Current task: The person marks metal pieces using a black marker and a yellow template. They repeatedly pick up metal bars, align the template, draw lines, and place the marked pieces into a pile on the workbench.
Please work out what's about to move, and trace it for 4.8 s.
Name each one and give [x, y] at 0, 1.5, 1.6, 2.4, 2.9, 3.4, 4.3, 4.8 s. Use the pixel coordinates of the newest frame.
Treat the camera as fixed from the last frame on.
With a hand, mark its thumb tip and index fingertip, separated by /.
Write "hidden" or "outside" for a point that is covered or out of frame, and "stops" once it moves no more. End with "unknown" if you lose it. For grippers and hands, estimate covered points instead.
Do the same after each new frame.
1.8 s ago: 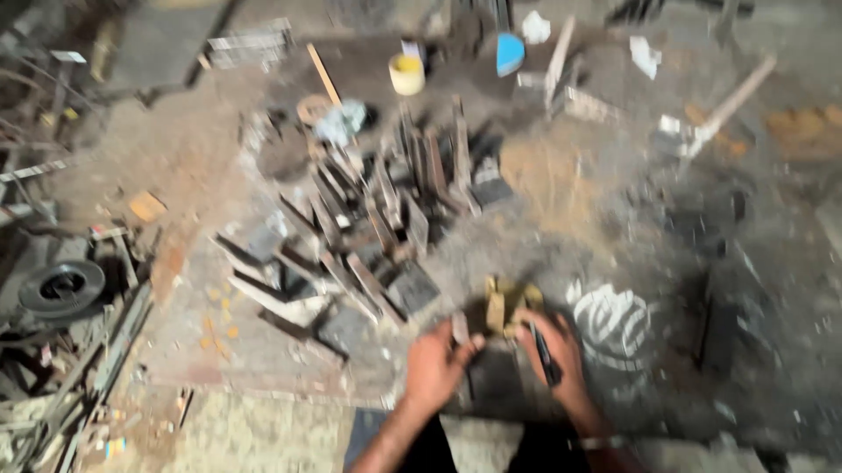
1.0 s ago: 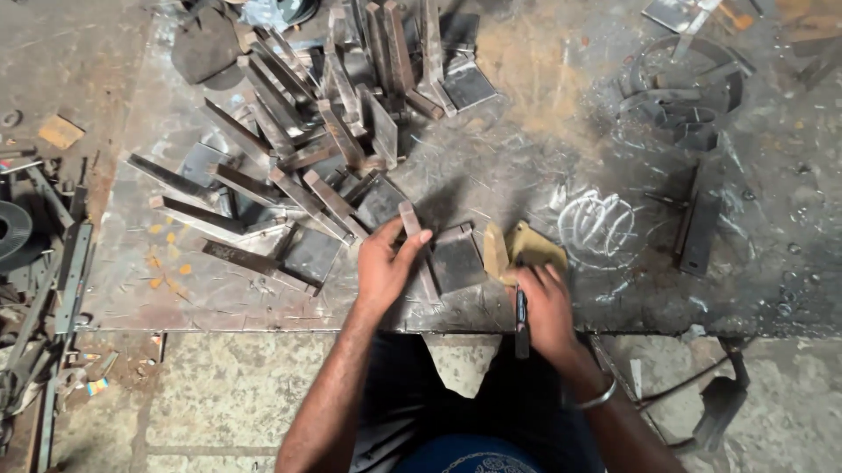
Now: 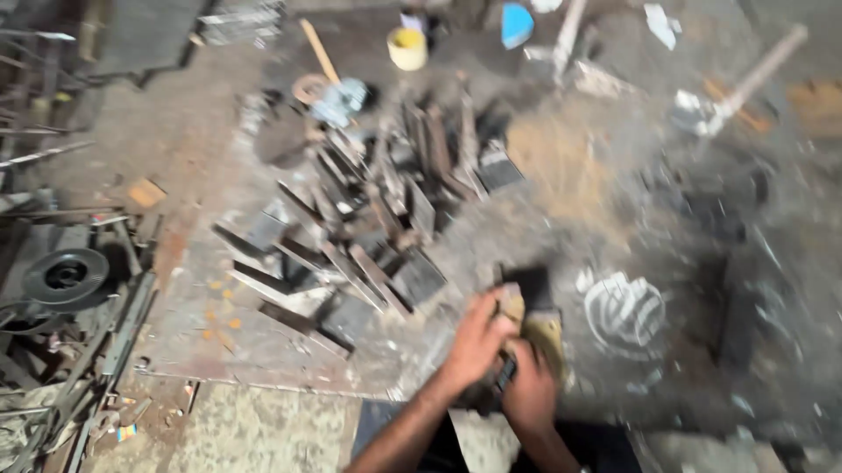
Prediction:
black marker: [505, 372] [526, 352] [523, 353] [526, 351] [538, 344] [537, 343] [540, 348] [543, 349]
yellow template bracket: [537, 342] [509, 340] [506, 343] [507, 338] [514, 335] [512, 333] [517, 341] [518, 339]
steel bracket with square plate: [521, 297] [523, 286] [521, 287] [518, 286] [520, 279] stops
left hand: [506, 322]/[503, 293] [506, 314]/[482, 311] [507, 308]/[476, 307] [504, 308]/[480, 304] [511, 310]/[485, 308] [507, 315]/[486, 295] stops
right hand: [499, 361]/[510, 345] [519, 327]/[520, 309] [519, 329]/[518, 308] [517, 328]/[517, 311] [522, 325]/[524, 308] [519, 324]/[526, 305] [523, 327]/[527, 309] [525, 327]/[530, 308]

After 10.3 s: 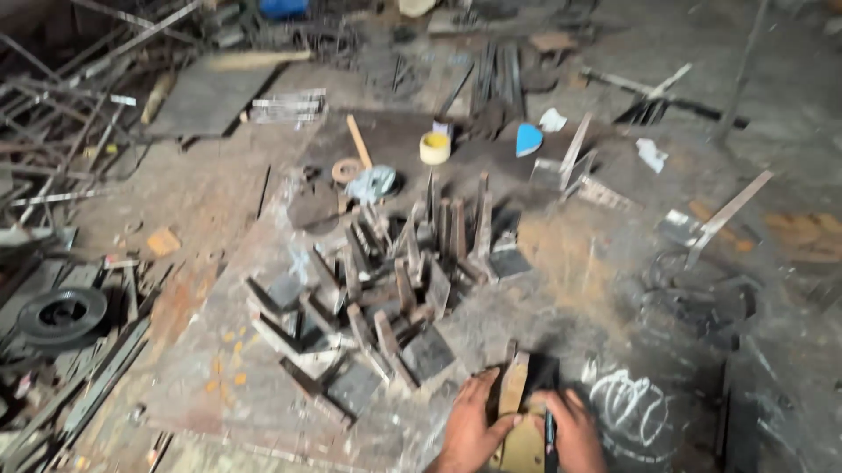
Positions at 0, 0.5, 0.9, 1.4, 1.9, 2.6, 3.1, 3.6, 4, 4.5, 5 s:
black marker: [550, 440] [563, 452] [644, 430] [630, 414] [618, 420] [618, 416] [627, 424] [596, 430] [596, 427] [590, 423] [595, 420]
yellow template bracket: [521, 434] [531, 436] [535, 424] [536, 426] [535, 428] [533, 427] [537, 435] stops
steel bracket with square plate: [537, 374] [546, 380] [541, 372] [541, 373] [541, 375] [540, 373] [547, 385] [548, 378] [531, 315] [536, 354] [514, 266]
left hand: [518, 418]/[497, 373] [525, 430]/[524, 375] [524, 419]/[523, 368] [525, 421]/[523, 369] [523, 423]/[522, 371] [522, 423]/[521, 368] [524, 425]/[524, 371] [521, 370]/[541, 371] [530, 284]/[528, 283] [527, 300]/[521, 324] [526, 236]/[516, 224]
right hand: [535, 418]/[539, 398] [546, 424]/[552, 403] [606, 405]/[592, 395] [580, 413]/[582, 409] [573, 416]/[576, 413] [573, 414]/[575, 410] [585, 405]/[585, 398] [566, 401]/[572, 383] [570, 398]/[577, 384] [565, 395]/[581, 375] [572, 393]/[588, 375]

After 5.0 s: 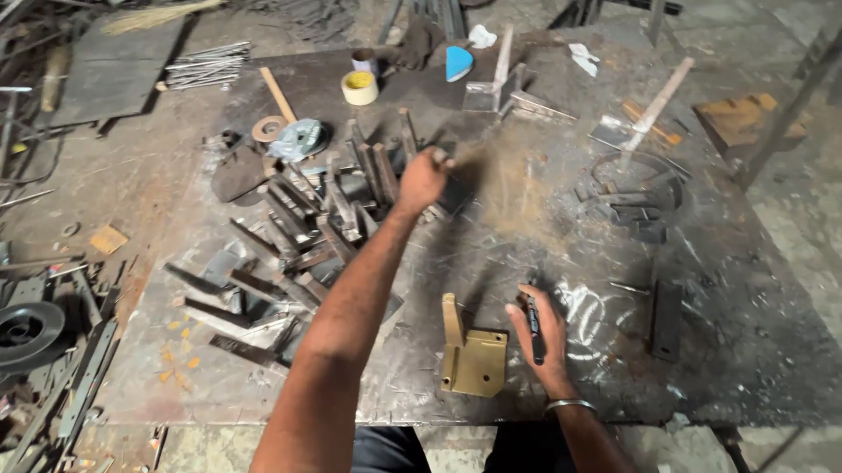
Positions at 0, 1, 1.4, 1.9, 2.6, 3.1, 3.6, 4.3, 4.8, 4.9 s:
black marker: [534, 326] [684, 110] [656, 69] [636, 74] [509, 198] [483, 231] [459, 247] [470, 261] [495, 343] [490, 347]
yellow template bracket: [472, 359] [472, 359] [472, 359] [472, 359] [472, 359] [445, 347] [461, 352] [455, 353] stops
steel bracket with square plate: [447, 197] [430, 187] stops
steel bracket with square plate: [622, 134] [622, 134] [597, 108] [599, 97] [498, 259] [477, 297] [452, 286] [438, 294] stops
right hand: [510, 306]/[524, 286] [667, 90]/[681, 97] [645, 54]/[668, 56] [628, 57]/[645, 51] [484, 203]/[475, 179] [453, 243]/[443, 223] [435, 236]/[420, 229] [449, 255]/[435, 260] [473, 332]/[480, 298] [472, 340]/[474, 306]

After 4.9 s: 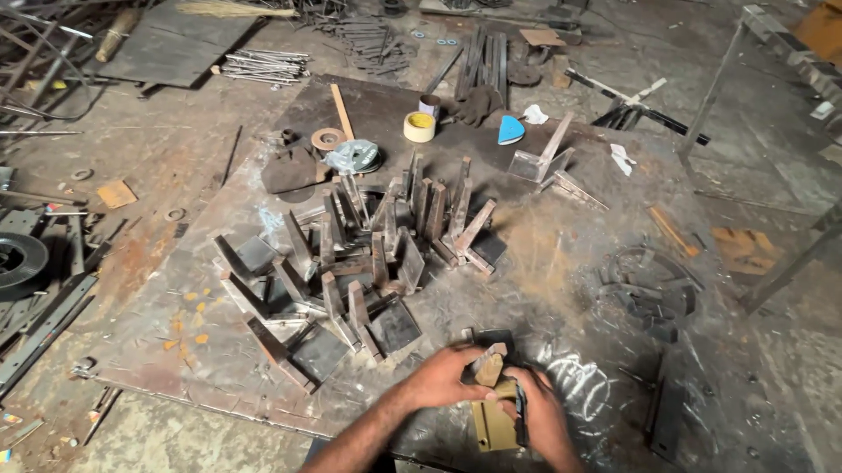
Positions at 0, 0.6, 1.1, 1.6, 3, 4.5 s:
black marker: [520, 413] [513, 404] [514, 402] [516, 401] [492, 386] [498, 393]
yellow template bracket: [495, 413] [484, 408] [481, 409] [487, 409] [480, 398] [495, 400]
steel bracket with square plate: [488, 352] [499, 350] [495, 348] [495, 350] [496, 342] [493, 335]
left hand: [491, 401]/[489, 354] [494, 388]/[482, 352] [490, 381]/[462, 383] [493, 377]/[474, 367] [490, 370]/[469, 354] [489, 376]/[467, 354]
right hand: [502, 401]/[511, 368] [500, 391]/[508, 366] [498, 391]/[508, 365] [497, 389]/[507, 362] [503, 382]/[497, 363] [491, 380]/[493, 359]

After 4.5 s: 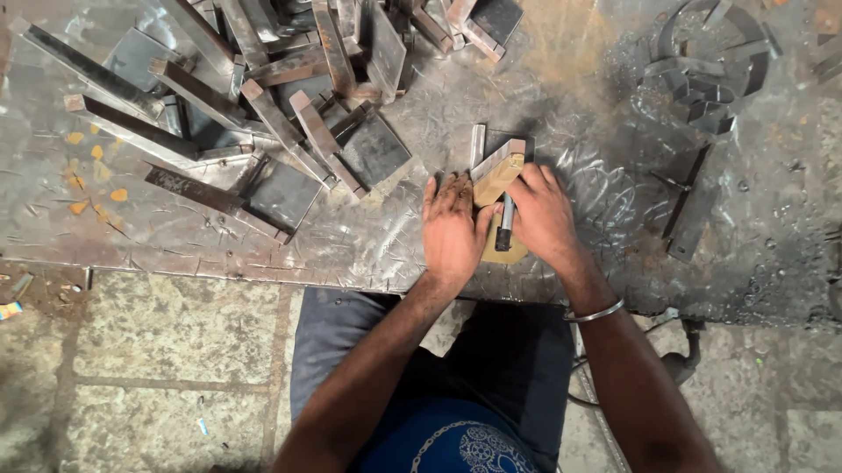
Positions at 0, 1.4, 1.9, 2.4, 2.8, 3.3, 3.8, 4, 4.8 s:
black marker: [507, 221] [623, 200] [597, 189] [589, 191] [590, 192] [588, 192] [594, 185] [589, 195] [531, 244]
steel bracket with square plate: [500, 151] [512, 158] [513, 157] [511, 157] [513, 157] [511, 157] [511, 156] [523, 159] [433, 194]
left hand: [498, 206]/[469, 180] [489, 216]/[492, 159] [488, 215]/[490, 161] [487, 216]/[489, 165] [488, 216]/[491, 161] [487, 216]/[490, 160] [486, 214]/[485, 158] [498, 203]/[493, 154] [387, 145]/[378, 188]
right hand: [499, 207]/[502, 182] [582, 189]/[577, 175] [549, 195]/[553, 193] [542, 195]/[548, 194] [541, 193]/[548, 192] [541, 189]/[548, 189] [555, 176]/[556, 171] [557, 177]/[556, 162] [520, 220]/[541, 193]

